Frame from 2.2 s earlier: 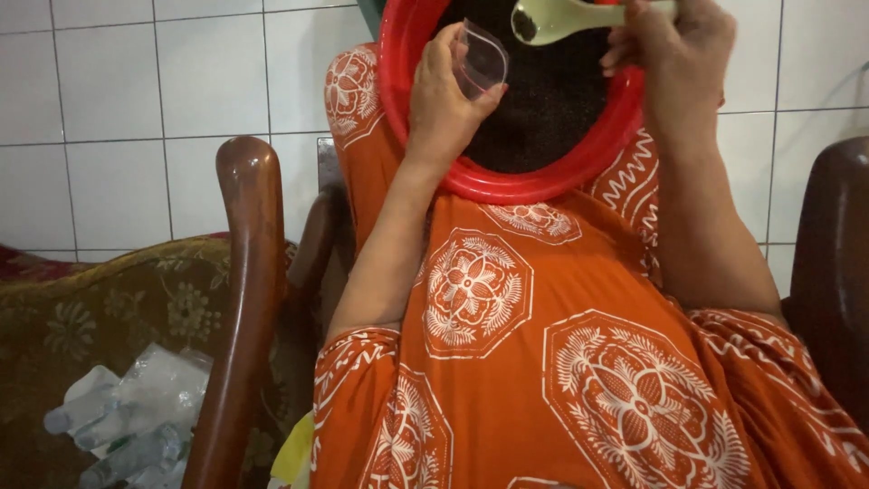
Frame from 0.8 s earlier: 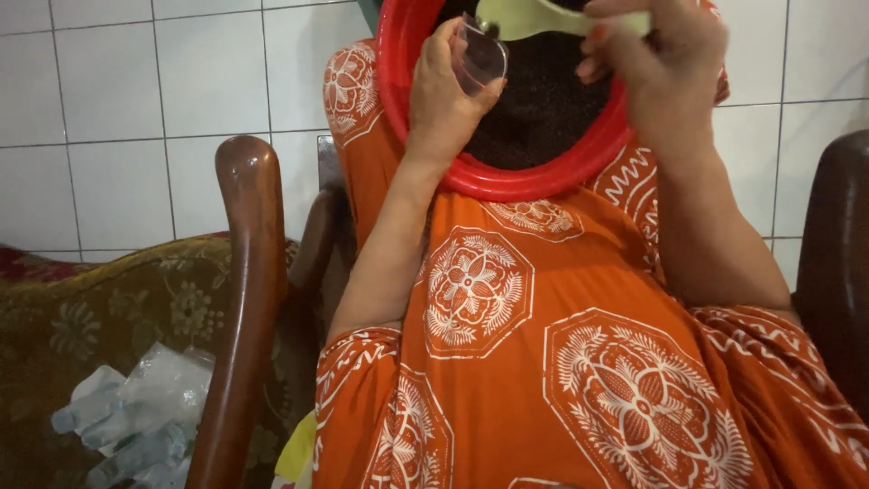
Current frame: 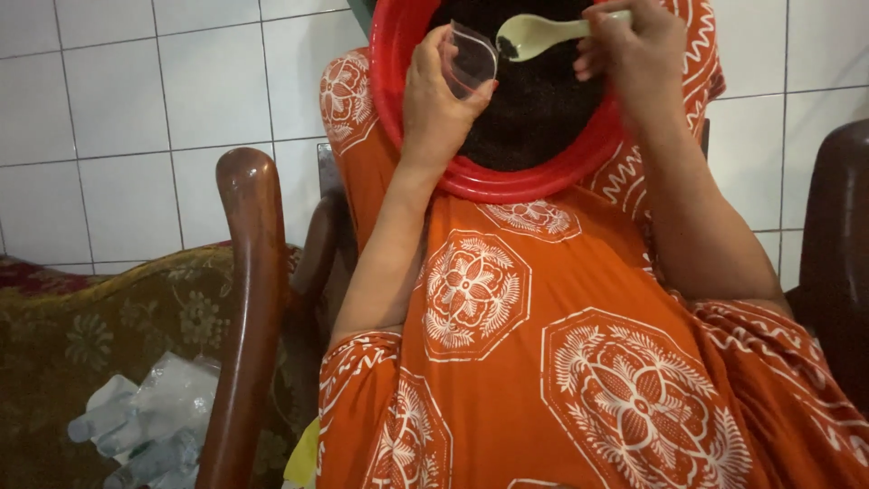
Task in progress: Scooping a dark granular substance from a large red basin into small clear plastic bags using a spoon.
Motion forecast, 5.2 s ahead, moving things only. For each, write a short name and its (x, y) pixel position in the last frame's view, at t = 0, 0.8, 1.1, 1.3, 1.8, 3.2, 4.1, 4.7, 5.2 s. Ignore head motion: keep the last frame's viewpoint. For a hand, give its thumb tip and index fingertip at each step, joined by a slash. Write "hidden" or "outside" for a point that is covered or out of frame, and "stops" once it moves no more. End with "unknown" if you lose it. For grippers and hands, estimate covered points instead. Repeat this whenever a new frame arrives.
pale green plastic spoon: (554, 31) (557, 27) (549, 48) (553, 35) (556, 8) (546, 10) (558, 14) (551, 55) (560, 17)
right hand: (597, 20)/(585, 22) (585, 31)/(575, 23) (578, 32)/(570, 33) (596, 18)/(587, 23) (601, 24)/(589, 36) (597, 23)/(586, 20) (617, 5)/(608, 37) (578, 41)/(567, 42) (619, 2)/(614, 24)

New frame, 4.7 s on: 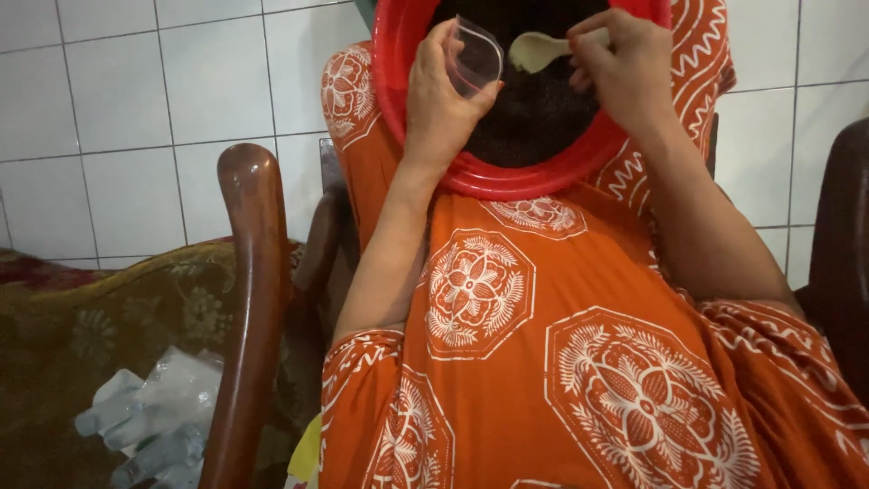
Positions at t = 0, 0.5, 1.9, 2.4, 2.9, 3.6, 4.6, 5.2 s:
pale green plastic spoon: (555, 49) (564, 11) (546, 12) (546, 40) (562, 11) (562, 41) (557, 8) (552, 40)
right hand: (582, 35)/(572, 36) outside/(620, 18) (604, 8)/outside (571, 38)/(560, 32) (614, 4)/(604, 4) (585, 39)/(574, 36) (605, 17)/(598, 24) (591, 27)/(582, 24)

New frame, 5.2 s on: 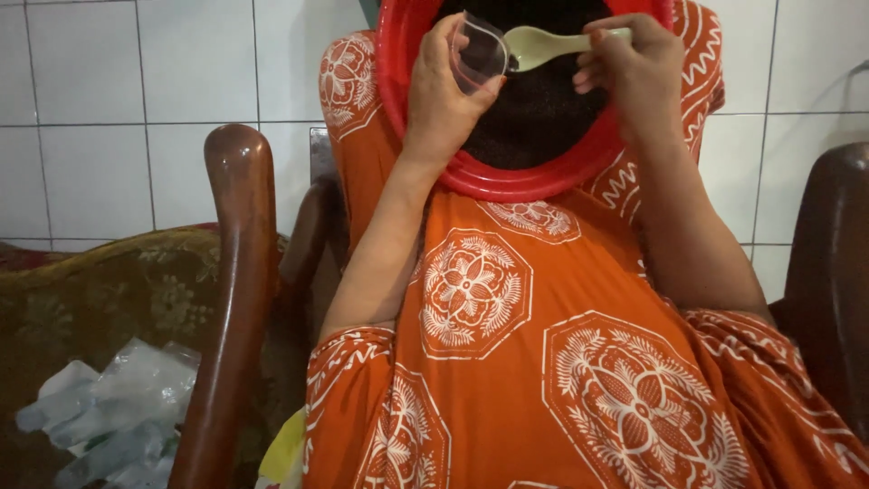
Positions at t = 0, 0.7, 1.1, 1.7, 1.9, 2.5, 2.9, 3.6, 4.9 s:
pale green plastic spoon: (558, 45) (566, 18) (550, 56) (558, 20) (553, 16) (537, 53) (566, 20) (576, 8) (558, 21)
right hand: (597, 35)/(588, 32) (605, 31)/(597, 19) (582, 49)/(570, 46) (609, 34)/(599, 11) (596, 39)/(594, 15) (561, 54)/(550, 42) (618, 16)/(606, 4) (616, 20)/(608, 1) (610, 30)/(601, 20)

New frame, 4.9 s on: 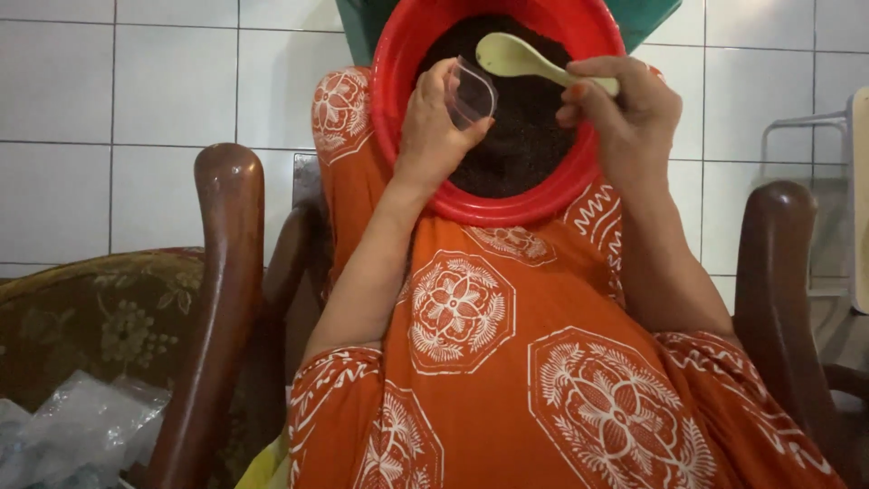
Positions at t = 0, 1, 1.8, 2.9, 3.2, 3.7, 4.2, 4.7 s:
pale green plastic spoon: (540, 67) (557, 66) (528, 104) (545, 84) (533, 102) (562, 54) (553, 85) (545, 102)
right hand: (584, 77)/(576, 69) (600, 66)/(589, 62) (544, 106)/(538, 94) (566, 88)/(559, 81) (561, 96)/(551, 95) (609, 61)/(597, 54) (568, 91)/(562, 75) (557, 98)/(554, 90)

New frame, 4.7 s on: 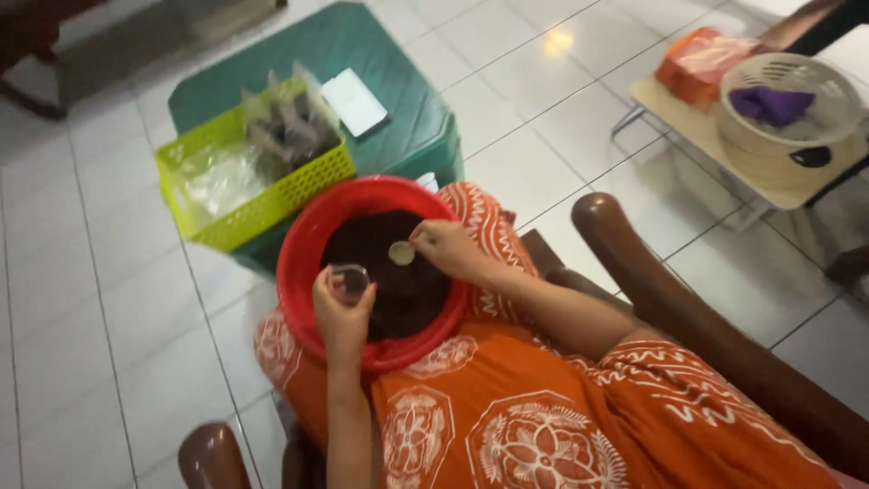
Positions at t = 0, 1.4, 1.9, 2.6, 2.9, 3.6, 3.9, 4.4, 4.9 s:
pale green plastic spoon: (409, 247) (408, 250) (408, 248) (412, 249) (404, 244) (373, 229) (398, 253) (379, 236) (395, 246)
right hand: (414, 240)/(410, 236) (412, 237)/(410, 238) (413, 237)/(411, 238) (415, 244)/(410, 239) (422, 224)/(420, 230) (400, 223)/(391, 224) (410, 243)/(406, 245) (403, 219)/(397, 222) (411, 235)/(404, 237)

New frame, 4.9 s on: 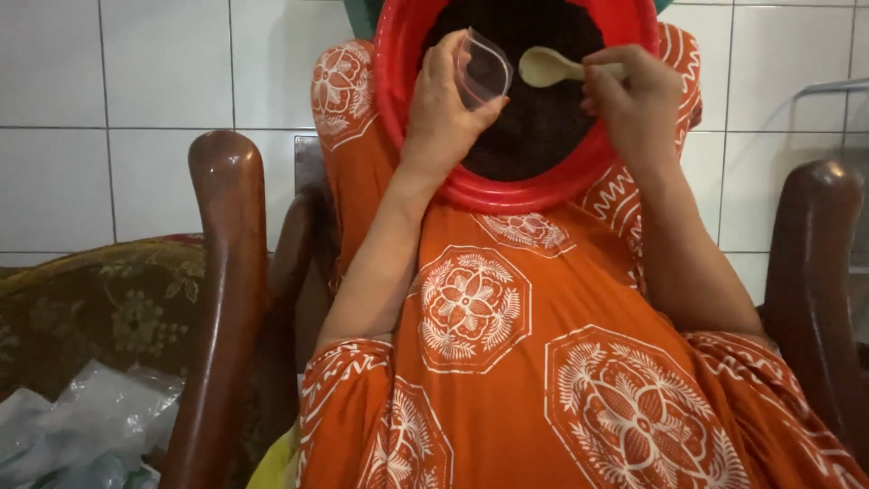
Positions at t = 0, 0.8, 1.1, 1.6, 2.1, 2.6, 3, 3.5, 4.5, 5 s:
pale green plastic spoon: (568, 69) (576, 37) (576, 38) (545, 89) (583, 26) (558, 65) (563, 67) (566, 39) (586, 39) (557, 66)
small clear plastic bag: (483, 69) (478, 77) (476, 79) (478, 77) (484, 74) (480, 69) (480, 70) (484, 72) (483, 74) (466, 66)
right hand: (599, 68)/(589, 64) (629, 42)/(619, 28) (612, 54)/(605, 32) (570, 85)/(561, 77) (634, 43)/(627, 22) (591, 71)/(578, 64) (606, 57)/(596, 58) (618, 51)/(609, 45) (640, 40)/(631, 37) (591, 70)/(581, 62)

